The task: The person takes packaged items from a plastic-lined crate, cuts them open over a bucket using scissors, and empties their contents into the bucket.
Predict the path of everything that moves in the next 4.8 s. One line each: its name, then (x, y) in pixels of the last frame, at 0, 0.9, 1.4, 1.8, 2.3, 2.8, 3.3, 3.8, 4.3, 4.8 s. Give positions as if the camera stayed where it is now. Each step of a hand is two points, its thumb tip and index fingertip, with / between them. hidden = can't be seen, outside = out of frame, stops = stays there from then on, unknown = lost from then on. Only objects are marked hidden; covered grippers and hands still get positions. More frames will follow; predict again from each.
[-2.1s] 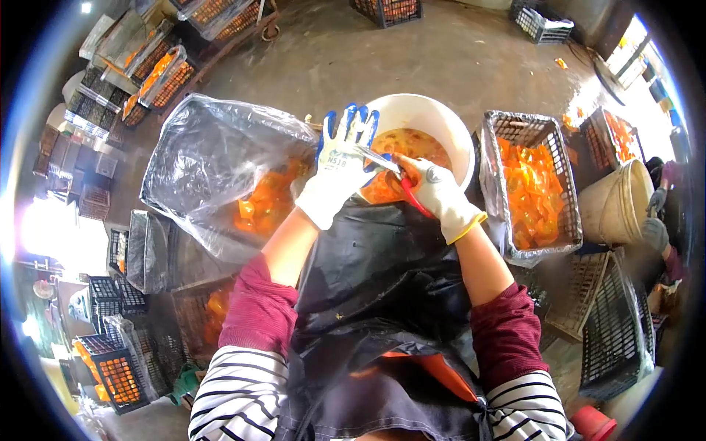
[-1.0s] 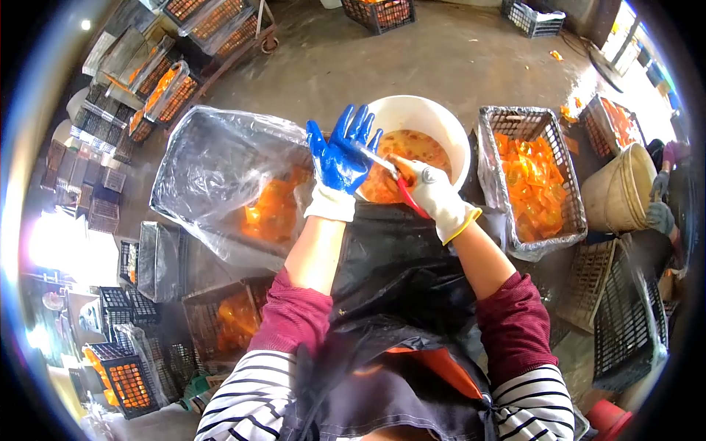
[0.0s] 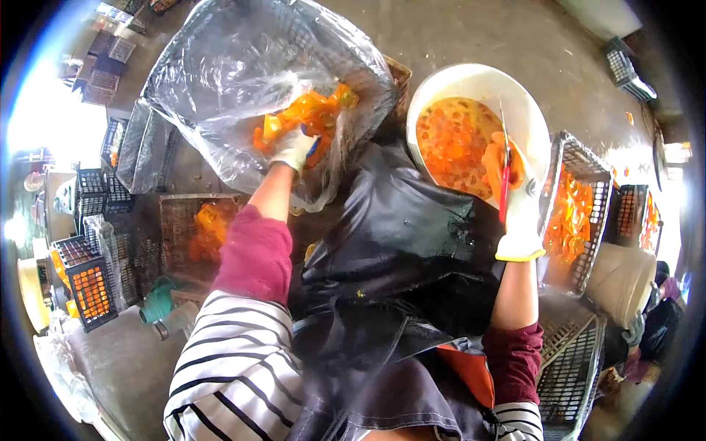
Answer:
red-handled scissors: (506, 157) (502, 164) (512, 173) (489, 164) (500, 157) (527, 151) (540, 152) (513, 160) (529, 170) (513, 171)
orange food packet: hidden (323, 111) (449, 95) (491, 101) (496, 98) (528, 87) (551, 90) (499, 108) (500, 116) (475, 123)
left hand: (320, 135)/(302, 125) (304, 105)/(315, 97) (433, 68)/(446, 72) (471, 73)/(485, 75) (475, 80)/(481, 79) (428, 53)/(433, 83) (482, 99)/(487, 74) (475, 141)/(477, 103) (468, 157)/(471, 124) (468, 148)/(466, 126)
right hand: (518, 148)/(505, 141) (512, 160)/(496, 144) (507, 164)/(505, 152) (482, 164)/(478, 150) (496, 162)/(493, 148) (520, 152)/(515, 137) (550, 151)/(547, 134) (512, 161)/(515, 154) (532, 178)/(529, 176) (516, 175)/(522, 163)

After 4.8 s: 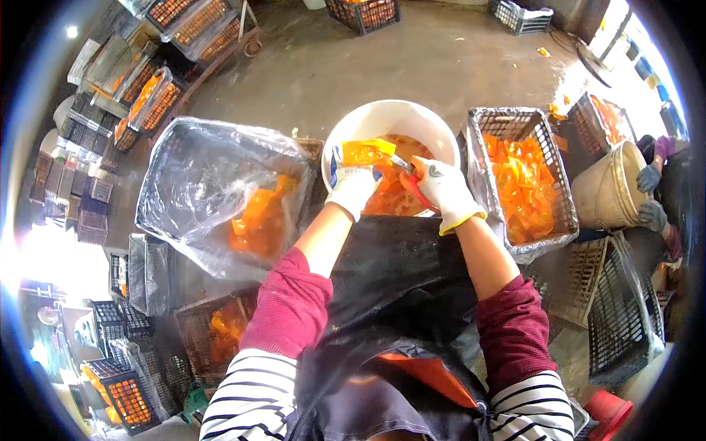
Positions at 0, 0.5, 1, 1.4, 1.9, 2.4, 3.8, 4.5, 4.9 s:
red-handled scissors: (407, 170) (424, 149) (389, 174) (404, 158) (401, 164) (400, 161) (399, 163) (397, 152) (397, 147)
orange food packet: (366, 153) (398, 103) (347, 158) (372, 122) (372, 126) (377, 137) (373, 130) (375, 124) (373, 119)
left hand: (379, 175)/(370, 159) (327, 134)/(341, 130) (310, 125)/(337, 118) (345, 122)/(358, 121) (359, 130)/(362, 128) (366, 139)/(367, 134) (369, 135)/(372, 126) (369, 136)/(380, 124) (376, 147)/(376, 131)
right hand: (408, 171)/(414, 159) (420, 154)/(420, 140) (393, 172)/(390, 159) (406, 158)/(407, 150) (397, 163)/(398, 161) (393, 165)/(393, 158) (403, 166)/(402, 156) (405, 152)/(400, 149) (408, 146)/(399, 143)

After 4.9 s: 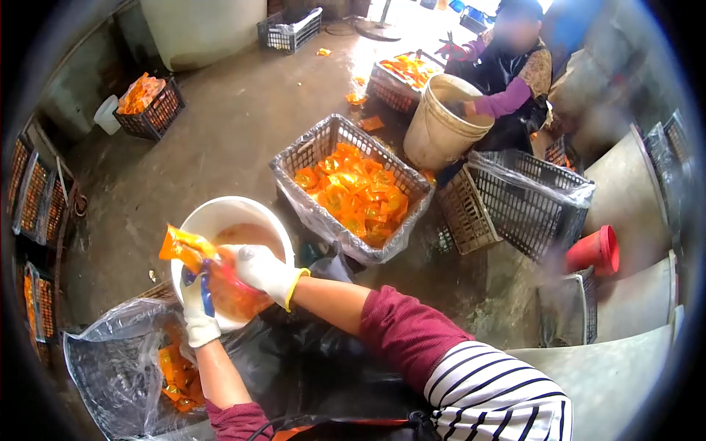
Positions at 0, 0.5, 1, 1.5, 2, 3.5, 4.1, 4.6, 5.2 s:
red-handled scissors: (218, 262) (299, 197) (321, 210) (269, 238) (213, 252) (221, 249) (229, 251) (223, 258) (222, 241)
orange food packet: (188, 248) (305, 149) hidden hidden hidden hidden hidden hidden hidden
orange food packet: hidden hidden hidden hidden (172, 334) (173, 325) (150, 356) (201, 276) (199, 253)
left hand: (207, 268)/(199, 252) (205, 263)/(207, 251) (158, 316)/(161, 301) (160, 364)/(164, 358) (185, 340)/(174, 337) (178, 323)/(171, 323) (144, 364)/(146, 357) (174, 286)/(177, 269) (200, 254)/(197, 240)
right hand: (225, 256)/(219, 256) (295, 187)/(275, 184) (326, 183)/(306, 187) (260, 218)/(253, 232) (193, 235)/(194, 241) (203, 237)/(207, 240) (214, 236)/(210, 251) (223, 254)/(213, 252) (226, 239)/(219, 230)

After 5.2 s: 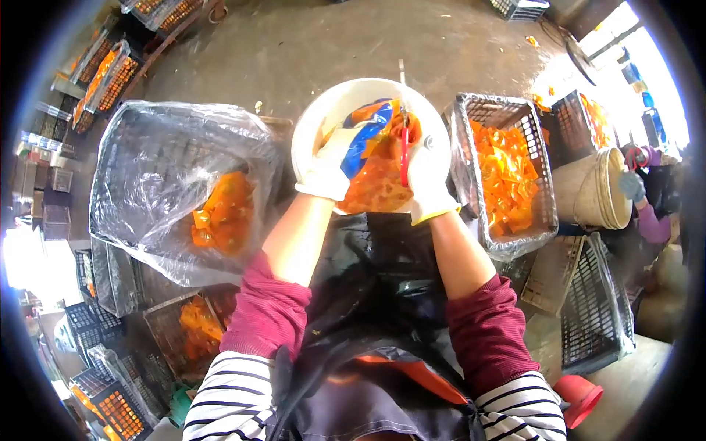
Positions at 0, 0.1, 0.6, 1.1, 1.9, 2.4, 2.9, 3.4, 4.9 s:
red-handled scissors: (405, 127) (392, 131) (402, 146) (383, 157) (394, 146) (390, 146) (386, 148) (390, 141) (453, 156)
orange food packet: (375, 119) (364, 121) (333, 119) (338, 124) (365, 104) (367, 110) (364, 111) (372, 107) hidden
left hand: (386, 121)/(384, 105) (380, 119)/(380, 111) (324, 96)/(340, 96) (318, 94)/(335, 104) (341, 113)/(344, 97) (347, 114)/(348, 96) (341, 116)/(344, 103) (349, 104)/(352, 94) (222, 193)/(225, 193)
right hand: (415, 129)/(408, 114) (408, 127)/(399, 113) (394, 145)/(392, 128) (378, 167)/(378, 152) (394, 143)/(387, 136) (387, 152)/(381, 145) (377, 153)/(378, 144) (385, 140)/(381, 133) (475, 128)/(437, 120)

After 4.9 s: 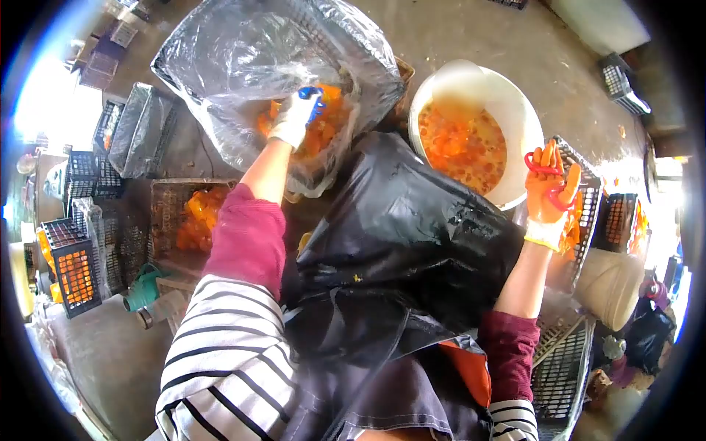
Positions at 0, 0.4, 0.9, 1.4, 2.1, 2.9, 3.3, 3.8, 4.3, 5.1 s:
red-handled scissors: (554, 182) (542, 155) (540, 147) (539, 124) (548, 174) (485, 155) (491, 144) (502, 147) (498, 147) (505, 150)
orange food packet: hidden hidden hidden (338, 102) (425, 64) (443, 73) (474, 88) (491, 92) (490, 104) (500, 105)
left hand: (320, 96)/(319, 99) (336, 119)/(323, 114) (351, 108)/(340, 98) (339, 107)/(334, 98) (433, 62)/(433, 65) (435, 57)/(443, 57) (472, 69)/(479, 72) (491, 101)/(494, 87) (474, 108)/(476, 97) (475, 111)/(479, 108)
right hand: (580, 172)/(557, 147) (568, 136)/(547, 119) (561, 135)/(553, 114) (559, 102)/(535, 89) (547, 159)/(536, 142) (482, 155)/(477, 143) (481, 147)/(476, 141) (493, 150)/(490, 143) (493, 151)/(494, 144) (501, 150)/(496, 140)

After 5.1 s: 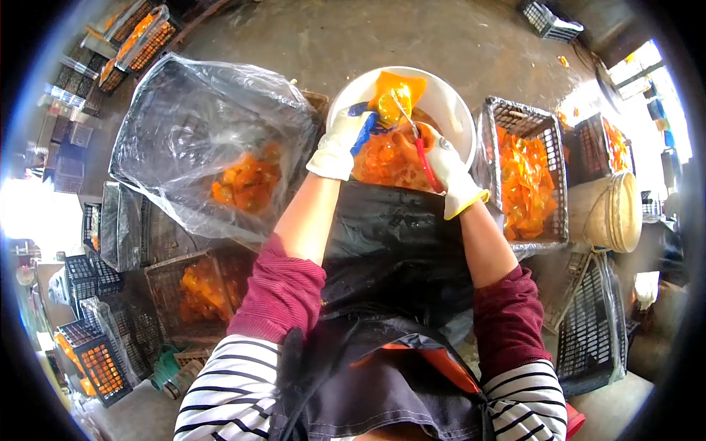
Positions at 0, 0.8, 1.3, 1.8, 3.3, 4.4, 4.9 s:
red-handled scissors: (417, 137) (417, 140) (413, 140) (459, 135) (445, 122) (449, 137) (439, 131)
orange food packet: (397, 97) (394, 100) (390, 101) (478, 81) hidden hidden hidden
clear plastic crate liner: (212, 146) (212, 146) (212, 146) (212, 146) (216, 165) (205, 164) (208, 166)
left hand: (376, 114)/(382, 108) (374, 95)/(380, 95) (381, 100)/(379, 96) (320, 100)/(325, 90) (236, 213)/(221, 211) (252, 171)/(255, 160) (265, 146)/(266, 148)
right hand: (412, 139)/(406, 131) (421, 138)/(405, 136) (421, 139)/(406, 136) (466, 119)/(455, 108) (443, 91)/(418, 96) (437, 120)/(425, 116) (442, 133)/(434, 123)

